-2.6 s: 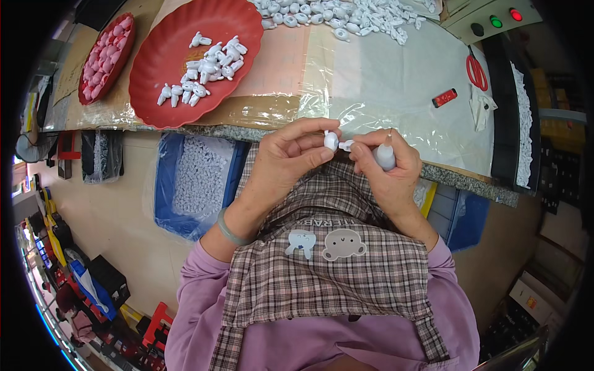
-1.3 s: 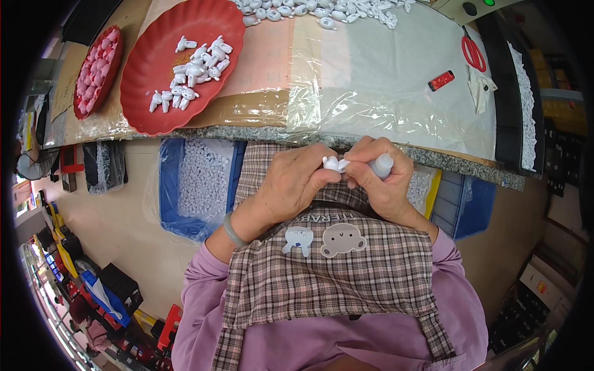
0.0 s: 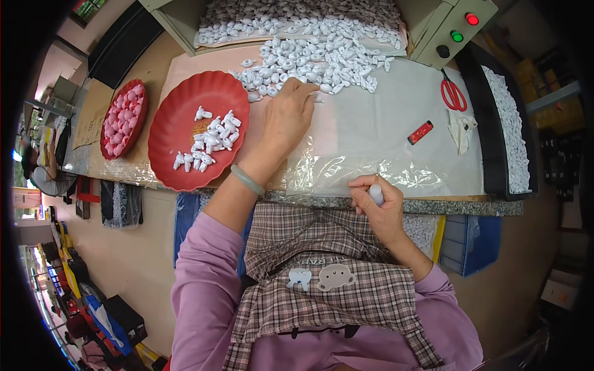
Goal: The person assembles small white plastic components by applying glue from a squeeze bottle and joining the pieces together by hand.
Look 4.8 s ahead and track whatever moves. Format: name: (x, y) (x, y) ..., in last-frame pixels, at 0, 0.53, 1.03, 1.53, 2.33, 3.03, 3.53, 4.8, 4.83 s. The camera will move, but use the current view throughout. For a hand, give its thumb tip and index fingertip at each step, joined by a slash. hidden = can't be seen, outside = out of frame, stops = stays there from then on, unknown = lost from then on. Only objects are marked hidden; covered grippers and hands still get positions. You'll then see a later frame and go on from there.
translucent glue squeeze bottle: (376, 194) (381, 196) (386, 187) (385, 179) (400, 175) (400, 183) (396, 188) (388, 197) (388, 198)
white plastic toy body: hidden hidden (320, 164) (324, 188) (325, 197) (321, 201) (310, 201) hidden hidden
white plastic toy body: hidden (322, 105) (337, 153) (337, 179) (338, 185) (333, 189) (325, 189) (330, 193) (330, 193)
left hand: (314, 100)/(314, 98) (322, 110)/(326, 96) (329, 150)/(338, 142) (330, 172)/(341, 161) (326, 181)/(339, 168) (323, 188)/(335, 175) (316, 187)/(327, 175) (323, 197)/(335, 175) (323, 197)/(335, 175)
right hand: (355, 191)/(352, 183) (360, 192)/(357, 186) (367, 185)/(365, 172) (384, 181)/(380, 166) (397, 175)/(402, 150) (407, 180)/(407, 150) (403, 186)/(402, 156) (391, 202)/(398, 165) (391, 202)/(397, 165)

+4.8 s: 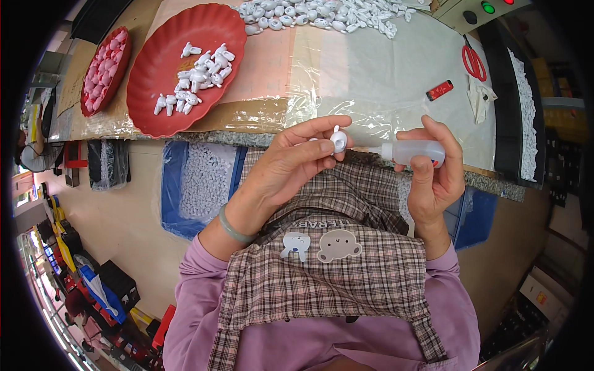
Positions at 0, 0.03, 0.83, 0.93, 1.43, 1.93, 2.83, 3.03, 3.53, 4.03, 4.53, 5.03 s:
translucent glue squeeze bottle: (413, 152) (413, 152) (411, 153) (412, 154) (404, 162) (405, 160) (408, 101) (421, 64) (400, 37) (399, 62) (408, 60) (412, 72)
white plastic toy body: (339, 140) (339, 140) (341, 146) (341, 146) (335, 142) (333, 136) (331, 141) (325, 136) (321, 134) (337, 131) (326, 128) (213, 77)
small white plastic insert: hidden hidden hidden hidden hidden hidden hidden hidden (387, 34) (388, 48) (388, 62) hidden
left hand: (331, 144)/(345, 120) (331, 144)/(345, 120) (333, 149)/(347, 127) (333, 149)/(346, 129) (332, 146)/(338, 131) (328, 140)/(339, 118) (323, 141)/(337, 124) (317, 139)/(332, 121) (314, 137)/(330, 119) (329, 137)/(345, 121) (315, 132)/(332, 115) (208, 89)/(222, 63)
right hand: (418, 158)/(426, 116) (418, 158)/(426, 116) (411, 158)/(423, 122) (410, 161)/(424, 124) (395, 171)/(419, 136) (402, 170)/(417, 129) (401, 102)/(404, 84) (402, 65)/(407, 56) (390, 40)/(396, 31) (395, 62)/(396, 55) (396, 67)/(394, 60) (390, 73)/(393, 71)

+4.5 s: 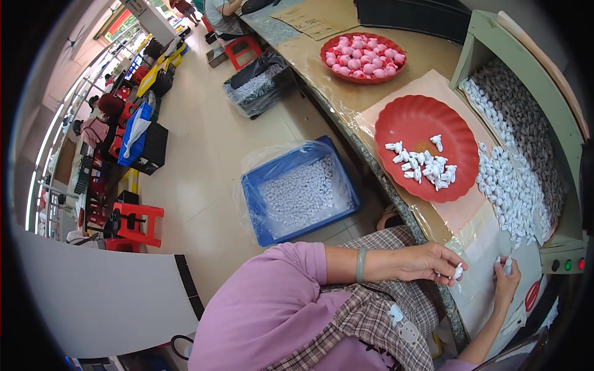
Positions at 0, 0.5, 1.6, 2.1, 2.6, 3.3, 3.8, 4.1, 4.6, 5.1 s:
translucent glue squeeze bottle: (508, 267) (506, 278) (466, 300) (454, 308) (451, 300) (465, 286) (464, 291) (461, 295) (459, 303) (457, 310)
white plastic toy body: (459, 272) (462, 200) (451, 277) (446, 284) (442, 276) (450, 265) (450, 268) (447, 273) (445, 281) (447, 287)
small white plastic insert: (498, 260) hidden (454, 283) (447, 289) (444, 281) (454, 271) (454, 274) (451, 279) (448, 287) (450, 291)
left hand: (455, 269)/(465, 268) (458, 205)/(468, 197) (448, 278)/(457, 271) (442, 285)/(452, 279) (440, 282)/(449, 276) (435, 215)/(439, 190) (448, 261)/(455, 251) (449, 286)/(449, 278) (442, 291)/(442, 285) (445, 297)/(445, 289)
right hand: (499, 266)/(502, 261) (497, 269)/(499, 269) (455, 287)/(460, 285) (445, 290)/(453, 290) (445, 285)/(451, 286) (456, 271)/(458, 271) (456, 276)/(458, 276) (451, 281)/(453, 282) (448, 288)/(451, 289) (451, 294)/(451, 295)

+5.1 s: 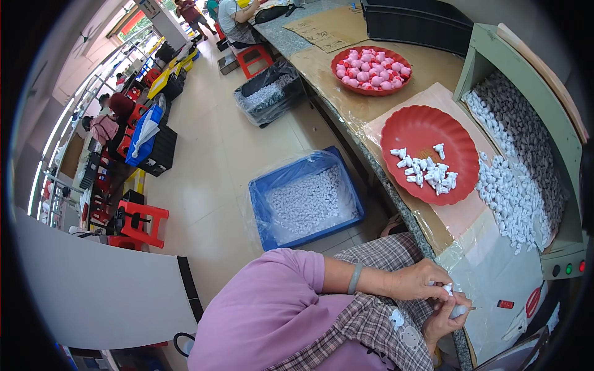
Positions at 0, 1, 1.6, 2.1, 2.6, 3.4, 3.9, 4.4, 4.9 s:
translucent glue squeeze bottle: (458, 312) (460, 306) (460, 309) (466, 309) (469, 306) (482, 311) (484, 314) (478, 316) (476, 315)
white plastic toy body: (447, 288) (438, 168) hidden hidden hidden hidden hidden hidden hidden
left hand: (445, 298)/(446, 291) (444, 177)/(445, 170) (484, 198)/(486, 195) (483, 220)/(485, 211) (467, 275)/(470, 275) (454, 277)/(462, 275) (450, 276)/(458, 276) (448, 278)/(455, 279) (447, 280)/(454, 282)
right hand: (452, 296)/(452, 298) (455, 292)/(457, 290) (454, 295)/(455, 293) (460, 295)/(461, 294) (476, 303)/(482, 294) (477, 308)/(490, 304) (475, 314)/(494, 304) stops

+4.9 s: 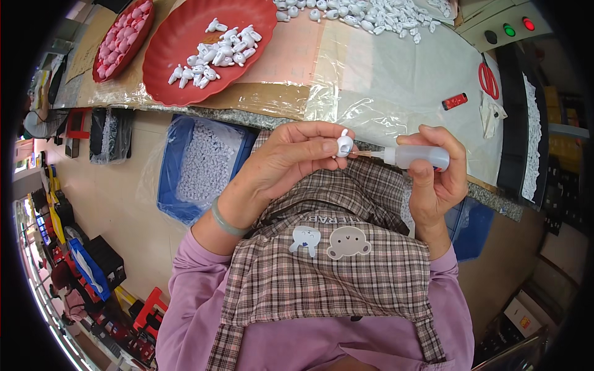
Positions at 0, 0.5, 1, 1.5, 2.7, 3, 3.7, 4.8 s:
translucent glue squeeze bottle: (417, 158) (419, 161) (412, 170) (407, 173) (411, 109) (426, 75) (402, 40) (397, 116)
white plastic toy body: (344, 145) (344, 155) (337, 151) (335, 143) (333, 142) (327, 142) (323, 136) (323, 124)
left hand: (332, 143)/(349, 133) (334, 147)/(348, 143) (331, 144)/(336, 141) (328, 140)/(331, 133) (322, 139)/(343, 127) (316, 140)/(335, 130) (313, 135)/(329, 124) (317, 127)/(328, 112)
right hand: (416, 162)/(427, 124) (419, 167)/(429, 130) (398, 180)/(423, 145) (390, 185)/(416, 149) (405, 112)/(410, 90) (399, 72)/(406, 66) (391, 41)/(391, 35) (365, 110)/(361, 103)

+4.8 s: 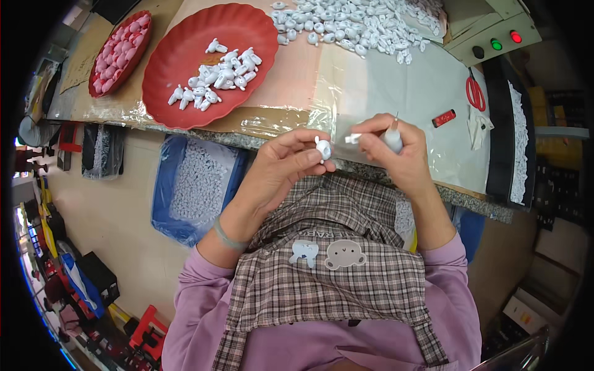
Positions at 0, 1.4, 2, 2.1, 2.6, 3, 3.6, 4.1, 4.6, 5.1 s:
translucent glue squeeze bottle: (392, 139) (375, 181) (370, 170) (369, 170) (376, 174) (375, 158) (380, 159) (391, 163) (391, 154) (394, 151)
white plastic toy body: (323, 148) (332, 173) (325, 167) (324, 169) (339, 163) (333, 147) hidden hidden hidden hidden
small white plastic insert: (353, 139) (341, 172) (334, 165) (334, 166) (346, 167) (344, 149) hidden hidden hidden hidden
white plastic toy body: hidden hidden hidden hidden hidden hidden hidden hidden (329, 79) (341, 125)
left hand: (318, 152)/(327, 137) (332, 180)/(335, 161) (323, 170)/(325, 159) (322, 171)/(325, 159) (333, 169)/(337, 161) (322, 150)/(332, 141) (301, 35)/(300, 33) (329, 46)/(328, 44) (342, 93)/(342, 84) (340, 123)/(345, 114)
right hand: (362, 135)/(358, 128) (344, 175)/(349, 169) (339, 163)/(340, 158) (338, 165)/(339, 160) (349, 165)/(351, 164) (348, 150)/(348, 144) (356, 152)/(354, 148) (365, 156)/(364, 152) (368, 149)/(367, 136) (390, 147)/(386, 119)

